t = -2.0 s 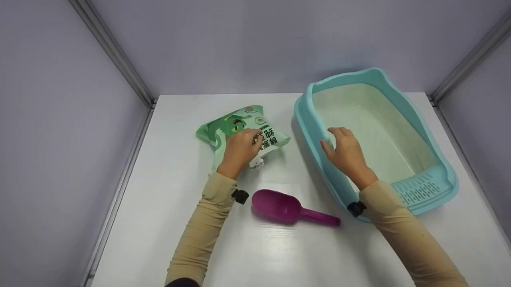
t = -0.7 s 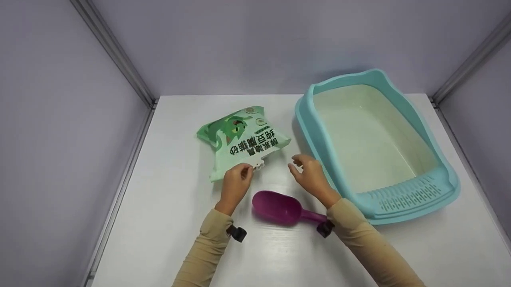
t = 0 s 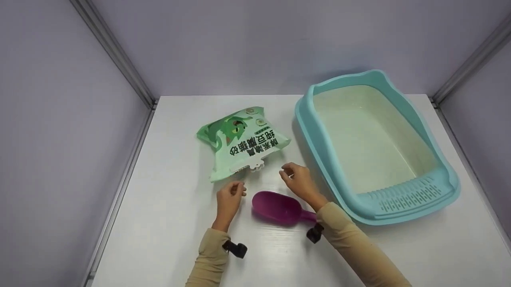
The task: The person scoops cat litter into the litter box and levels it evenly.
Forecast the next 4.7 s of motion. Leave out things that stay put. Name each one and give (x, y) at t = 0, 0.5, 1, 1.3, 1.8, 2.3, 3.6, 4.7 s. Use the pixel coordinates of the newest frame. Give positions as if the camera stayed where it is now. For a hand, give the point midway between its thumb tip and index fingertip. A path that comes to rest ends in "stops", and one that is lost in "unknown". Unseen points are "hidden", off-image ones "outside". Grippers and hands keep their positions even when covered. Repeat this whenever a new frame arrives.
left hand: (244, 183) (234, 179) (227, 177) stops
right hand: (281, 170) (276, 172) (272, 173) (270, 173) (267, 170) (264, 169) (258, 165) (260, 170)

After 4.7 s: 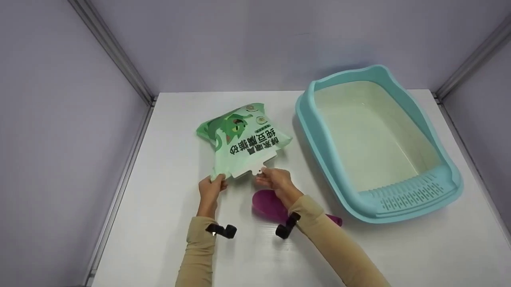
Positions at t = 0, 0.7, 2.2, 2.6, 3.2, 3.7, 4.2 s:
white bag clip: (255, 165) (265, 165) (282, 172) (283, 174) (282, 178) (286, 175) (286, 175)
right hand: (261, 169) (271, 167) (287, 171) (290, 176) stops

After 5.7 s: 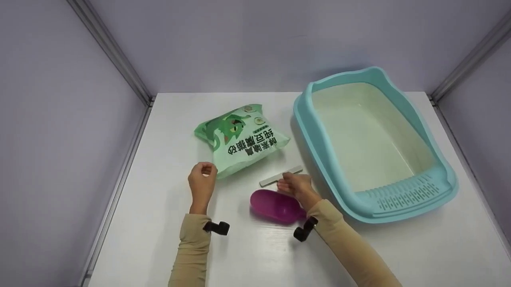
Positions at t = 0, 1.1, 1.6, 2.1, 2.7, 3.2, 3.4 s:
left hand: (215, 165) (239, 160) (245, 163) (246, 165) (246, 165) (242, 161) (242, 161)
right hand: (284, 175) (264, 170) (257, 166) (252, 166) (253, 169) (257, 169) (259, 170)

